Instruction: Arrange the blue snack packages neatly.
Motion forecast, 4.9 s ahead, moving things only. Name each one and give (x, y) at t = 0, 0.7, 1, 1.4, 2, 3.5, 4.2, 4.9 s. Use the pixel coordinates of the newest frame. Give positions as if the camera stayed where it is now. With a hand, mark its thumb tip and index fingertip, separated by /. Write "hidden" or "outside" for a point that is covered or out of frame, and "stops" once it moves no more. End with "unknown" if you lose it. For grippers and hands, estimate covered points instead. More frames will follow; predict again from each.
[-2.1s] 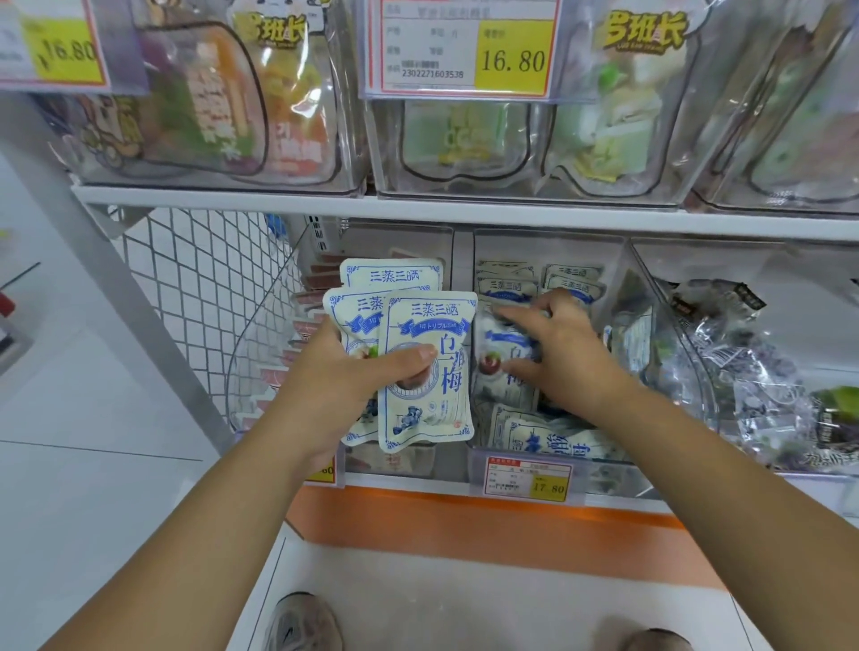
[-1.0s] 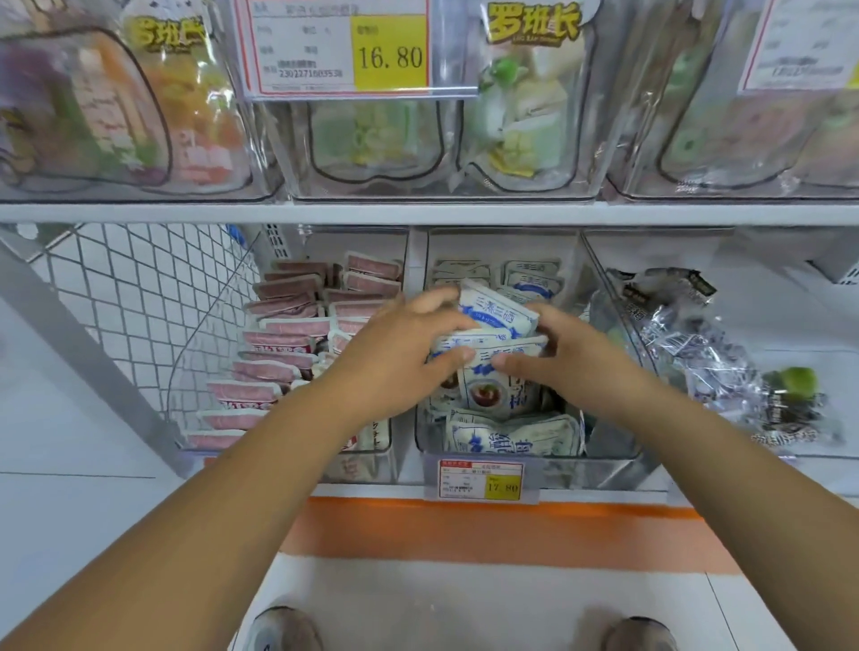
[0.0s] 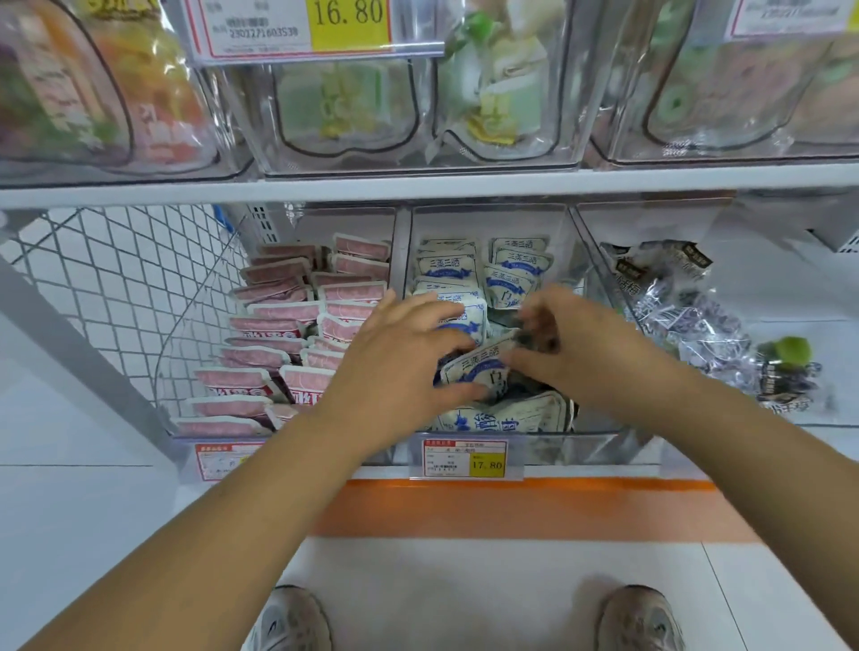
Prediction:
stack of blue-and-white plum packets: (456, 336) (456, 336) hidden hidden hidden hidden (444, 310) (444, 310)
bunch of blue-and-white plum packets: (507, 413) (519, 378) (532, 329) (540, 313) (553, 337) (553, 335) (598, 341) (561, 368)
left hand: (484, 386)/(478, 337) (447, 342)/(466, 313) (519, 372)/(478, 270) (489, 342)/(474, 288) (508, 304)/(508, 287) (501, 335)/(493, 298) (496, 375)/(513, 325) (506, 431)/(503, 313)
right hand: (496, 350)/(509, 323) (535, 347)/(543, 365) (575, 314)/(564, 340) (552, 332)/(575, 303) (506, 372)/(498, 308) (576, 310)/(548, 298) (594, 297)/(616, 232) (545, 361)/(565, 322)

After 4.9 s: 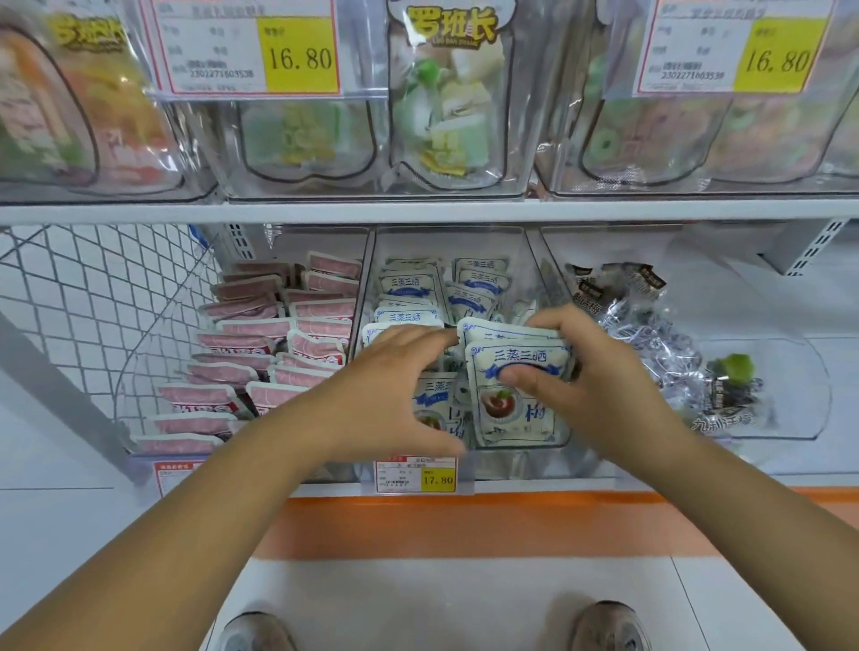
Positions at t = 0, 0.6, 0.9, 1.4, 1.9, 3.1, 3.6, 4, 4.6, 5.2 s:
bunch of blue-and-white plum packets: (517, 383) (448, 377) (405, 341) (399, 328) (344, 315) (346, 308) (340, 312) (341, 316) (334, 323) (332, 317)
blue-and-white plum packet: hidden (522, 384) (513, 362) (477, 352) (375, 344) (366, 341) (362, 346) (362, 357) (347, 365) (346, 360)
blue-and-white plum packet: hidden hidden hidden hidden hidden hidden (479, 288) (462, 304) (488, 302) (450, 284)
left hand: (467, 445)/(467, 330) (460, 396)/(449, 347) (431, 340)/(398, 305) (414, 307)/(412, 300) (395, 334)/(357, 282) (384, 331)/(357, 280) (379, 336)/(353, 284) (374, 348)/(350, 291) (388, 345)/(345, 290) (370, 348)/(349, 293)
right hand: (500, 376)/(519, 339) (545, 349)/(480, 301) (515, 349)/(514, 319) (513, 319)/(549, 351) (508, 296)/(493, 298) (447, 311)/(461, 298) (471, 282)/(469, 278) (477, 335)/(453, 355) (488, 302)/(489, 253) (474, 386)/(459, 356)

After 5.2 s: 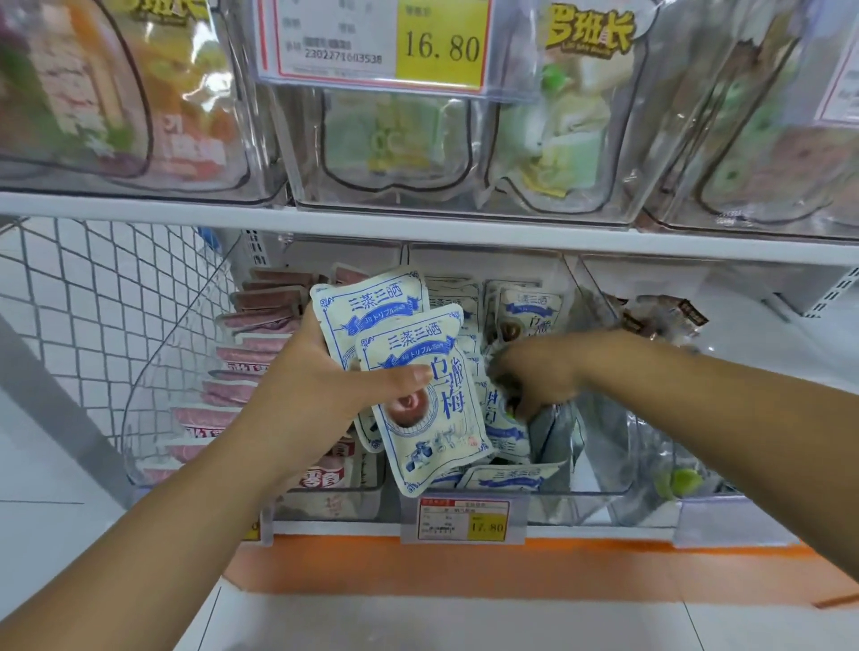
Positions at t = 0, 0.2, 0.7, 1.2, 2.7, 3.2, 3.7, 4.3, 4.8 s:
bunch of blue-and-white plum packets: (385, 342) (381, 347) (423, 324) (521, 305) (476, 302) stops
blue-and-white plum packet: (427, 400) (423, 403) (456, 369) (527, 337) hidden hidden hidden hidden hidden
blue-and-white plum packet: hidden hidden hidden (541, 439) (529, 413) (529, 413) (531, 424) (533, 362) (546, 331)
blue-and-white plum packet: hidden hidden hidden hidden (580, 348) (565, 350) (638, 336) (638, 336) (615, 353)
left hand: (433, 381)/(399, 314) (429, 388)/(398, 321) (464, 350)/(421, 293) (530, 298)/(510, 272) (469, 385)/(461, 372) (479, 389)/(484, 365) (538, 415)/(524, 410) (517, 355)/(530, 342) (537, 357)/(528, 332)
right hand: (511, 420)/(492, 384) (512, 436)/(478, 359) (513, 421)/(488, 358) (558, 443)/(530, 424) (545, 343)/(529, 289) (529, 355)/(504, 300) (538, 397)/(545, 395) (567, 357)/(565, 317) (587, 322)/(610, 301)

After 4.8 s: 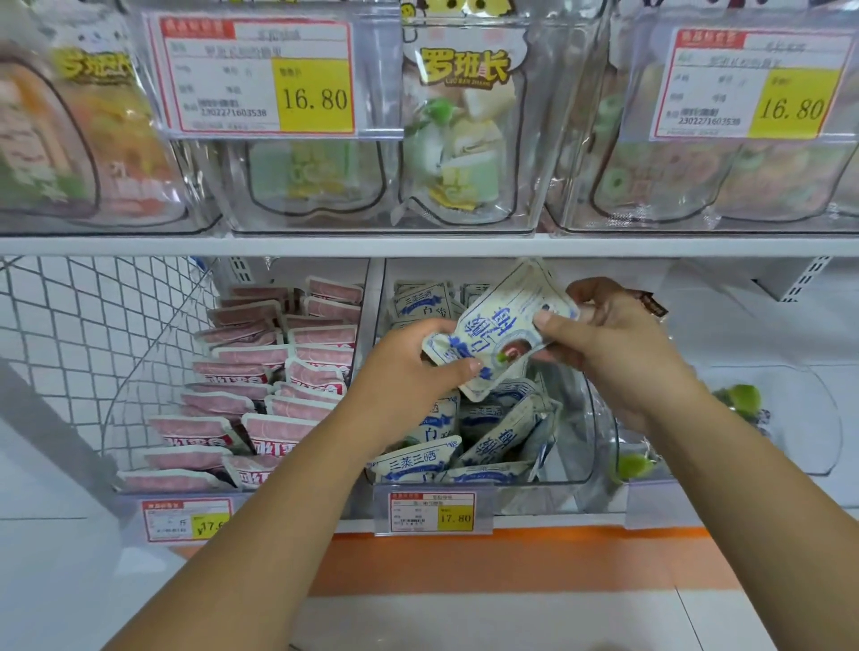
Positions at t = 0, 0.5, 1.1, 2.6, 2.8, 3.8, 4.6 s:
blue-and-white plum packet: (499, 330) (435, 326) (440, 338) (406, 323) (410, 324) (409, 326) (417, 326)
blue-and-white plum packet: (503, 348) (500, 360) (516, 356) (399, 337) (406, 338) (394, 344) (385, 346)
left hand: (482, 355)/(476, 332) (431, 303)/(419, 287) (437, 307)/(442, 276) (439, 326)/(395, 271) (437, 328)/(401, 274) (431, 330)/(398, 274) (443, 341)/(410, 297)
right hand: (530, 319)/(552, 298) (504, 372)/(501, 339) (542, 314)/(541, 311) (504, 357)/(491, 301) (506, 363)/(496, 312) (506, 367)/(508, 364) (527, 388)/(511, 376)

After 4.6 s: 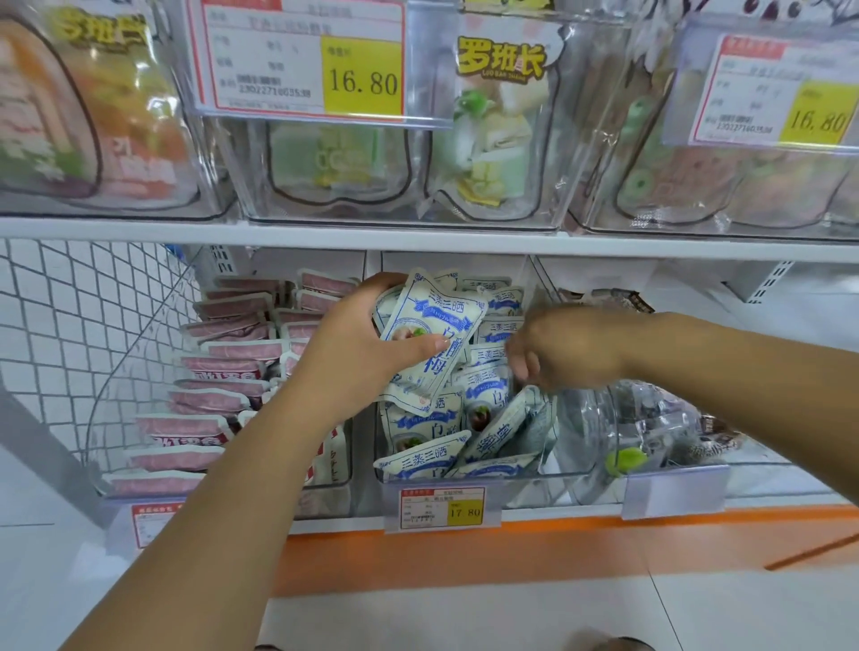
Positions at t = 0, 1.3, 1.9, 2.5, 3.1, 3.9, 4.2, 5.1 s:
blue-and-white plum packet: (423, 322) (444, 330) hidden hidden hidden hidden hidden hidden
blue-and-white plum packet: (429, 342) (460, 350) (507, 381) (475, 368) (483, 363) (557, 355) (563, 347) (539, 434)
blue-and-white plum packet: hidden (543, 436) (574, 414) (573, 370) (534, 380) (621, 365) (625, 364) (538, 460)
left hand: (453, 338)/(423, 292) (478, 338)/(452, 290) (518, 366)/(499, 327) (498, 348)/(470, 310) (527, 362)/(498, 309) (577, 475)/(525, 445) (519, 430)/(490, 433) (508, 412)/(511, 376)
right hand: (527, 385)/(510, 373) (536, 450)/(550, 362) (602, 373)/(599, 367) (642, 325)/(640, 294) (522, 407)/(552, 286) (593, 380)/(663, 282) (595, 381)/(645, 304) (524, 442)/(508, 403)

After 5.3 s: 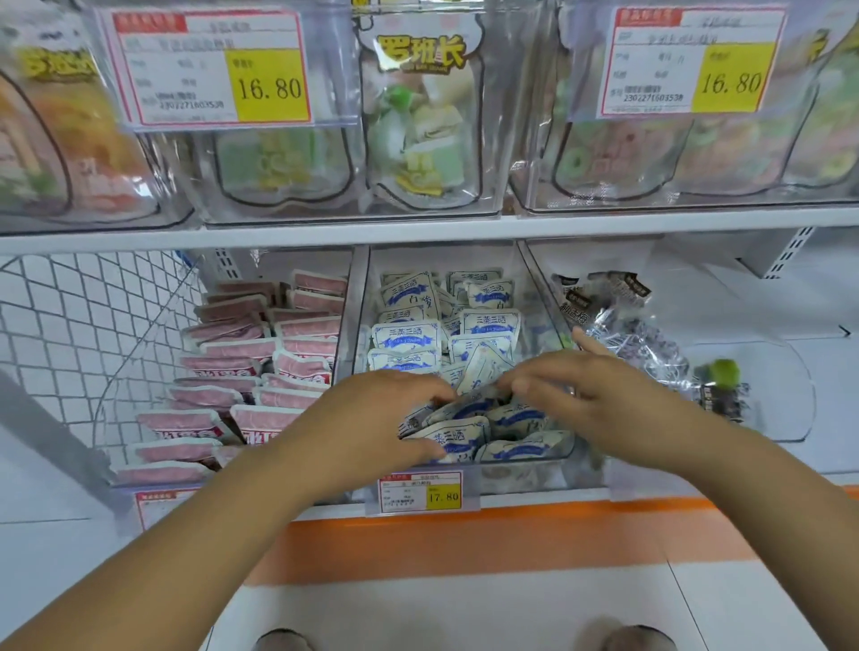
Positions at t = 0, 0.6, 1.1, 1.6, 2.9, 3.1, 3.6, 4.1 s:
blue-and-white plum packet: (483, 368) (475, 376) (472, 380) (485, 362) (468, 349) stops
left hand: (449, 445)/(463, 390) (450, 442)/(446, 421) (433, 434)/(417, 413) (431, 437)/(413, 415) (389, 440)/(386, 405) (383, 428)/(379, 420) (393, 414)/(390, 401) (392, 419)/(388, 375)
right hand: (510, 385)/(491, 384) (489, 383)/(477, 344) (480, 380)/(456, 349) (496, 362)/(484, 328) (449, 413)/(444, 404) (433, 428)/(448, 431) (413, 435)/(411, 432) (420, 394)/(442, 411)

